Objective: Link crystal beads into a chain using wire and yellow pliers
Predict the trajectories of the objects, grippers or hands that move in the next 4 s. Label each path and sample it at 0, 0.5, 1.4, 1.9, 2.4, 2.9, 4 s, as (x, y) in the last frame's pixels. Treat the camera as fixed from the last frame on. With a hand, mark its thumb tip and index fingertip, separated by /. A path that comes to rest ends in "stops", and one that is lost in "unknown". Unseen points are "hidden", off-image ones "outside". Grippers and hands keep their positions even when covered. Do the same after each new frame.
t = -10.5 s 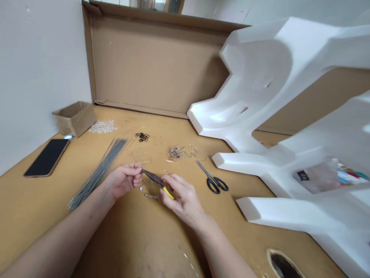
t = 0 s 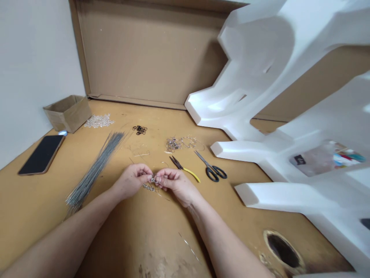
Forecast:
right hand: (154, 178)/(157, 179) (155, 178)/(156, 180) (158, 171)/(159, 174) (158, 171)/(159, 174) (157, 174)/(158, 177) stops

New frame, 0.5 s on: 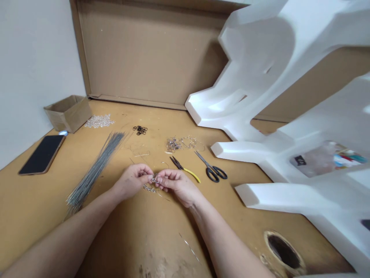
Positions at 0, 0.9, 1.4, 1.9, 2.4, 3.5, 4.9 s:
right hand: (155, 179)/(156, 181) (159, 171)/(160, 174) (158, 172)/(159, 174) (157, 175)/(158, 177) stops

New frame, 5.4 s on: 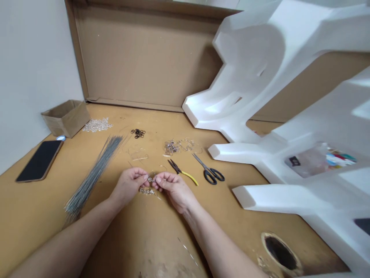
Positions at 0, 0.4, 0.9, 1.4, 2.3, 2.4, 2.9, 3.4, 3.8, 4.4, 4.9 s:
crystal bead chain: (147, 192) (149, 191) (148, 193) (148, 200) (147, 200) (147, 200) (145, 201) (146, 205) (148, 202) (149, 198) (146, 195)
left hand: (149, 176)/(148, 177) (152, 175)/(151, 177) (152, 175)/(150, 182) (153, 178)/(148, 183) (149, 180)/(147, 183) (148, 181)/(147, 182) (148, 182)/(147, 183) (149, 183)/(148, 185) (150, 181)/(148, 183) (151, 177)/(147, 180) (150, 177)/(145, 178)
right hand: (154, 177)/(155, 181) (155, 174)/(157, 182) (156, 174)/(157, 181) (155, 177)/(156, 182) (154, 179)/(154, 182) (155, 178)/(154, 182) (155, 180)/(152, 181) (157, 183)/(151, 183) (158, 184)/(152, 180) (159, 180)/(154, 176) (155, 182)/(152, 175)

